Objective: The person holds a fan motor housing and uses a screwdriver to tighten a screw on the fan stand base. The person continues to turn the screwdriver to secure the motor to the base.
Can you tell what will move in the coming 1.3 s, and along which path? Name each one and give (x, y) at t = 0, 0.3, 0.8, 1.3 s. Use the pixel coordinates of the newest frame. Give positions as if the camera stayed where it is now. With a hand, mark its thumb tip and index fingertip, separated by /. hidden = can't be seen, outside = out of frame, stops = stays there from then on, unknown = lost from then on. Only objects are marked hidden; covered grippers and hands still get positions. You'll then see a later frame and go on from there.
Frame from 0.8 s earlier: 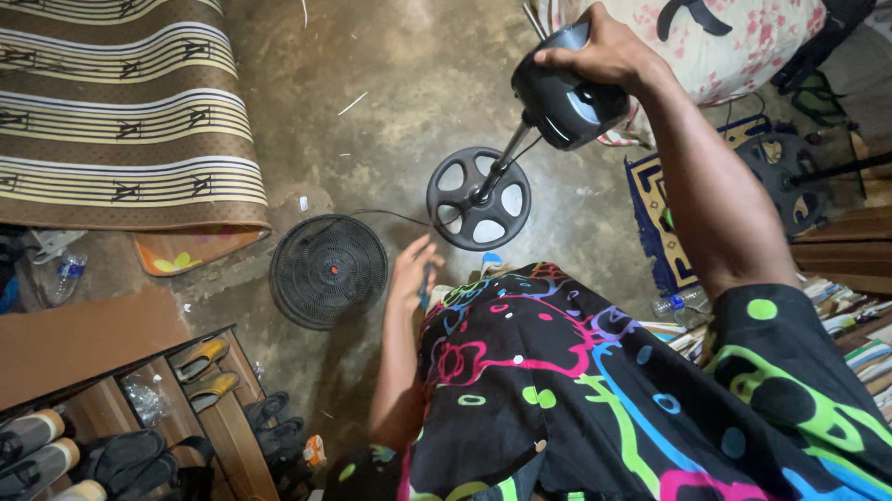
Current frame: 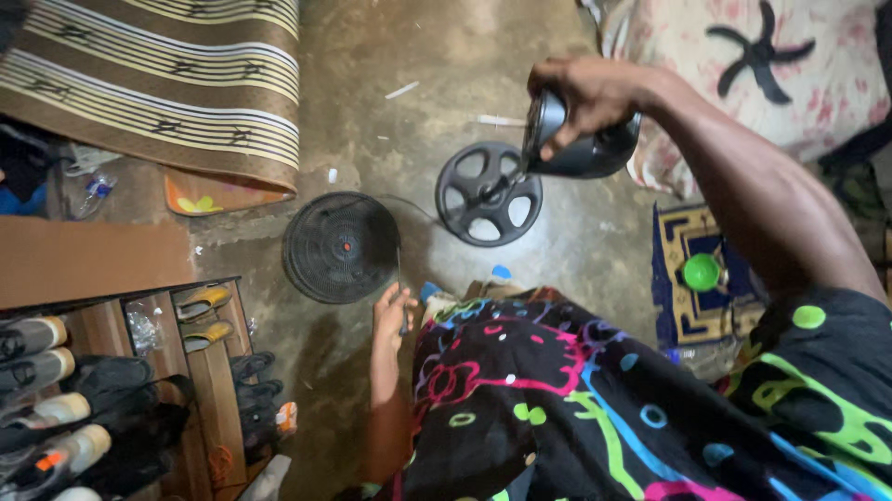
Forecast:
pedestal fan with dark grey motor housing: (578, 139) (572, 134) (521, 112) (511, 93)
blue-handled screwdriver: (401, 295) (397, 303) (396, 99) (455, 51)
left hand: (408, 291)/(401, 283) (403, 297)/(399, 289) (421, 93)/(416, 87) (465, 66)/(469, 66)
right hand: (552, 157)/(538, 96) (558, 160)/(521, 97) (544, 146)/(595, 121) (546, 109)/(532, 99)

